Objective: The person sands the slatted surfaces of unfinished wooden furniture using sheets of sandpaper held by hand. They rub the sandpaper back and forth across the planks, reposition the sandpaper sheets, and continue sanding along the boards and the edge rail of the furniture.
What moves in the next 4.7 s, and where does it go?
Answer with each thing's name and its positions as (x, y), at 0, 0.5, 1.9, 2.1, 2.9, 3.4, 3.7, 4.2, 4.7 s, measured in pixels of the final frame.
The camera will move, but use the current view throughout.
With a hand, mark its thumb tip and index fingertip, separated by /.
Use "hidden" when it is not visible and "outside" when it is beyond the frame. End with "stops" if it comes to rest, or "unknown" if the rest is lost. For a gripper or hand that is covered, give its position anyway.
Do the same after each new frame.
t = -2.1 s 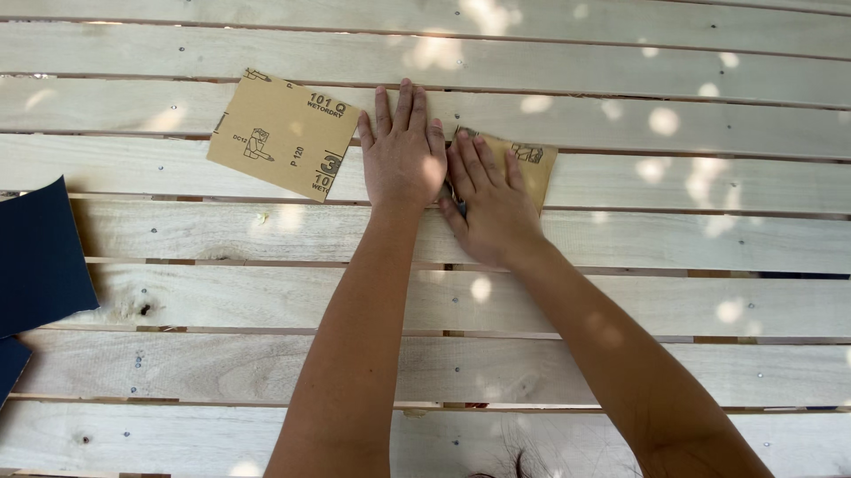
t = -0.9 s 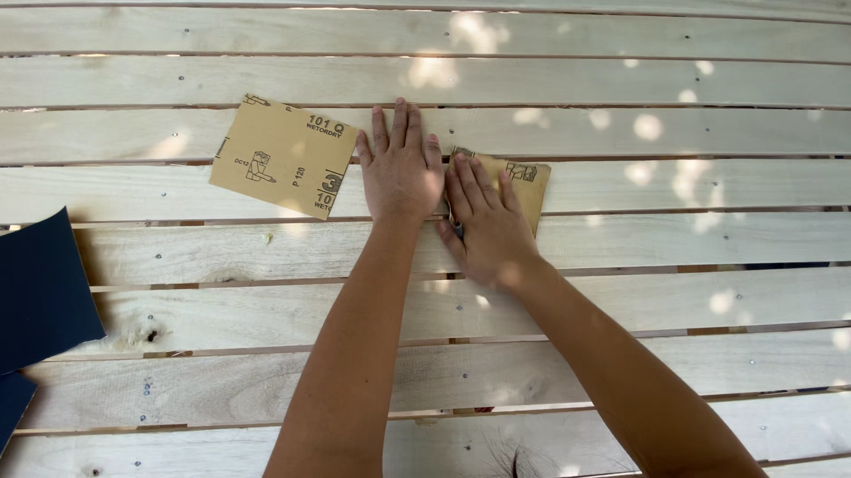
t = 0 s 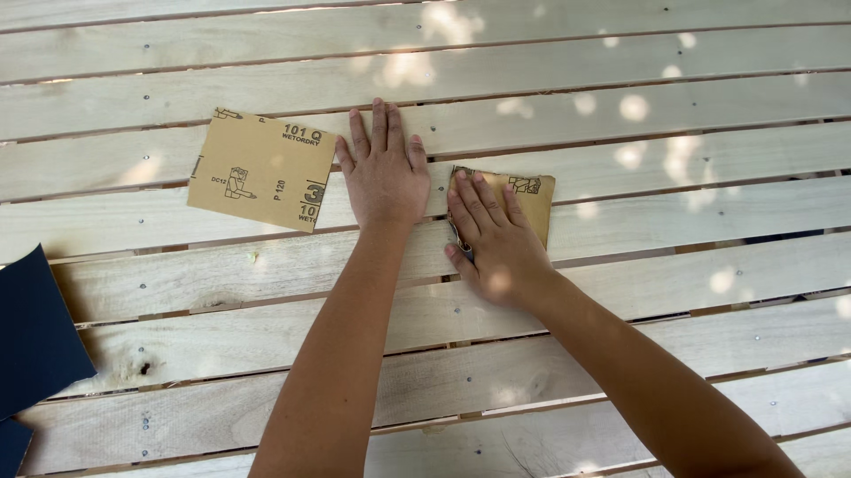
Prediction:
folded tan sandpaper sheet: (501, 212) (479, 106) (476, 97) (470, 55) (485, 44) (521, 163) (509, 61) (522, 128) (534, 198)
left hand: (414, 138)/(389, 105) (415, 137)/(392, 104) (417, 142)/(393, 108) (417, 139)/(394, 105) (417, 141)/(394, 107) (446, 156)/(422, 117) (444, 146)/(422, 110) (449, 148)/(416, 113) (433, 141)/(412, 105)
right hand: (448, 241)/(453, 184) (420, 124)/(433, 73) (417, 114)/(428, 64) (409, 72)/(423, 24) (433, 67)/(443, 23) (467, 196)/(473, 144) (454, 81)/(462, 35) (467, 160)/(469, 111) (484, 231)/(478, 179)

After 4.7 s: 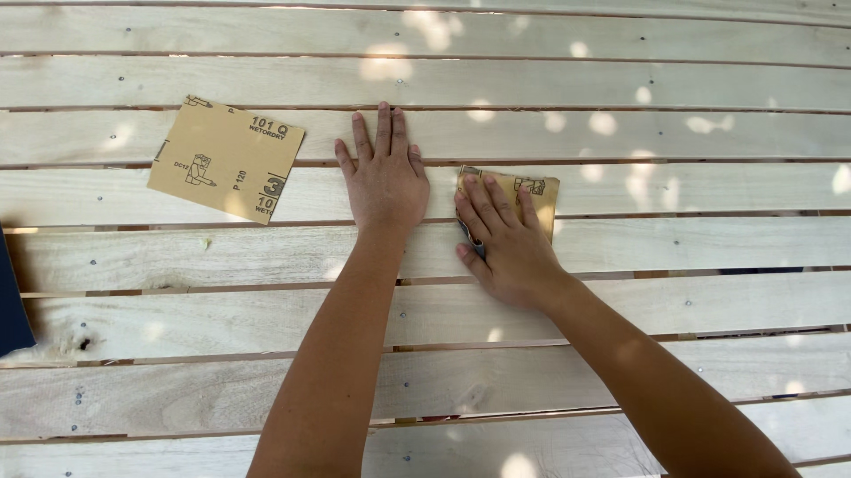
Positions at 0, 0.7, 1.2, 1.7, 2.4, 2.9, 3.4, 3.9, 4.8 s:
folded tan sandpaper sheet: (508, 211) (529, 187) (544, 91) (580, 163) (466, 164) (630, 162) (460, 163) (452, 156) (553, 156)
left hand: (413, 147)/(396, 109) (413, 144)/(393, 108) (412, 145)/(395, 113) (378, 176)/(356, 142) (386, 170)/(372, 140) (383, 162)/(368, 135) (378, 161)/(365, 132) (388, 162)/(373, 135) (384, 159)/(367, 129)
right hand: (457, 240)/(456, 187) (476, 216)/(481, 164) (486, 96)/(498, 61) (547, 182)/(559, 177) (473, 218)/(451, 199) (621, 202)/(604, 189) (459, 209)/(453, 200) (450, 208)/(440, 196) (539, 205)/(542, 193)

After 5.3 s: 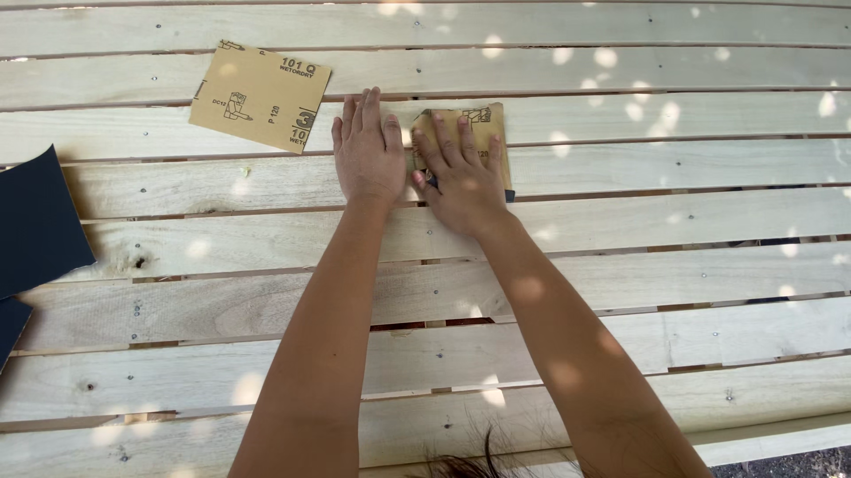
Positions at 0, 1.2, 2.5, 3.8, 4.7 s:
folded tan sandpaper sheet: (463, 149) (523, 165) (644, 195) (677, 188) (636, 130)
left hand: (390, 117)/(373, 90) (399, 147)/(379, 119) (398, 163)/(382, 135) (399, 175)/(374, 139) (406, 144)/(384, 107)
right hand: (417, 176)/(420, 132) (464, 174)/(494, 133) (587, 174)/(625, 146) (621, 162)/(657, 135) (581, 111)/(619, 80)

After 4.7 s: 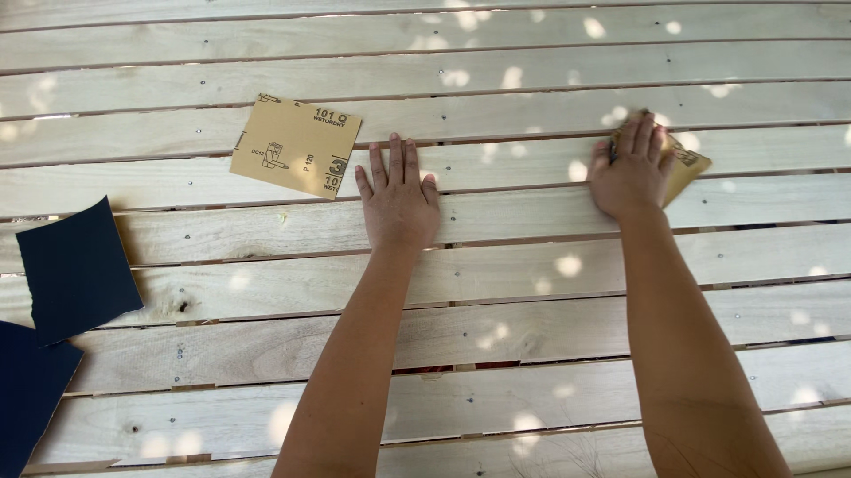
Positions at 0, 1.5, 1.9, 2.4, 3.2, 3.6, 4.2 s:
folded tan sandpaper sheet: (657, 159) (581, 110) (550, 106) (445, 119) (517, 111) (511, 112) (593, 109)
left hand: (428, 178)/(406, 142) (417, 151)/(398, 120) (410, 154)/(387, 120) stops
right hand: (600, 141)/(637, 111) (524, 110)/(537, 76) (509, 120)/(530, 101) (428, 153)/(430, 145) (496, 144)/(501, 137) (491, 149)/(497, 144) (564, 141)/(572, 133)

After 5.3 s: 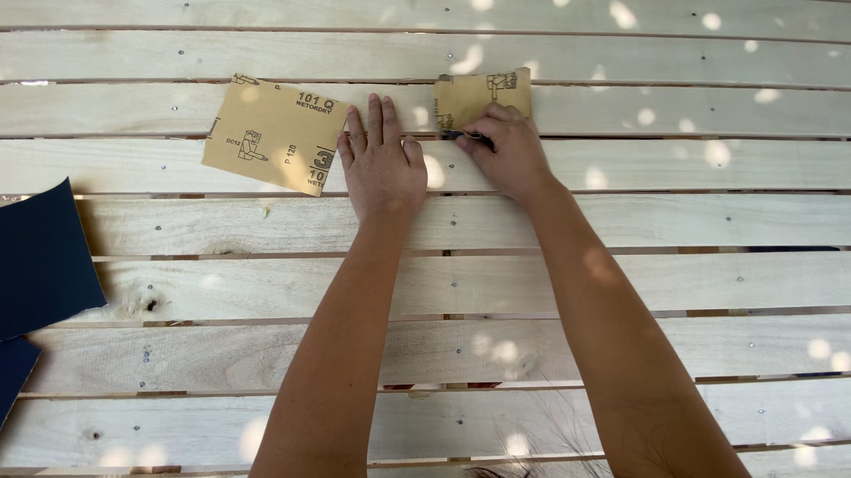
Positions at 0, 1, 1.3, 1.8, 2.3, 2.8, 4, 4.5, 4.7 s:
folded tan sandpaper sheet: (483, 104) (711, 120) (535, 108) (674, 91) (579, 74) (459, 77) (707, 71) (483, 103) (496, 139)
left hand: (406, 136)/(382, 97) (418, 137)/(395, 99) (420, 130)/(397, 93) (423, 126)/(393, 89) (418, 113)/(397, 69) (419, 107)/(398, 69) (413, 111)/(391, 70) stops
right hand: (461, 144)/(468, 136) (652, 119)/(688, 87) (480, 126)/(495, 85) (629, 89)/(638, 80) (542, 95)/(552, 93) (431, 101)/(435, 96) (672, 83)/(680, 85) (446, 146)/(435, 122) (460, 185)/(455, 146)

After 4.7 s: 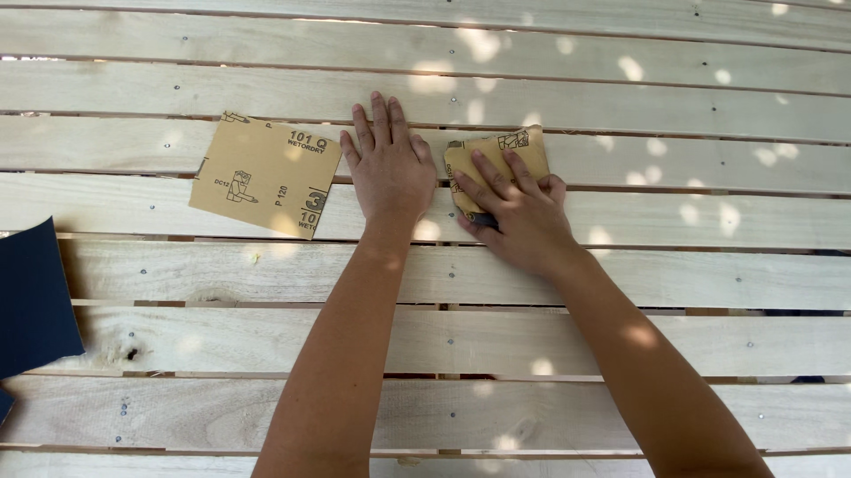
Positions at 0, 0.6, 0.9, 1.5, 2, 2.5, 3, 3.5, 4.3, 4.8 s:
folded tan sandpaper sheet: (499, 173) (495, 167) (502, 138) (510, 209) (509, 127) (507, 107) (514, 229) (508, 75) (513, 86) (533, 140)
left hand: (414, 136)/(389, 98) (418, 135)/(394, 95) (423, 137)/(397, 96) (423, 137)/(399, 97) (427, 137)/(405, 95) (432, 137)/(405, 97) (424, 131)/(400, 92) (429, 136)/(404, 95) stops
right hand: (460, 219)/(457, 177) (456, 198)/(453, 151) (444, 168)/(459, 111) (452, 235)/(462, 182) (446, 149)/(462, 100) (440, 119)/(462, 69) (453, 260)/(460, 203) (442, 81)/(465, 33) (449, 96)/(469, 49) (468, 157)/(481, 106)

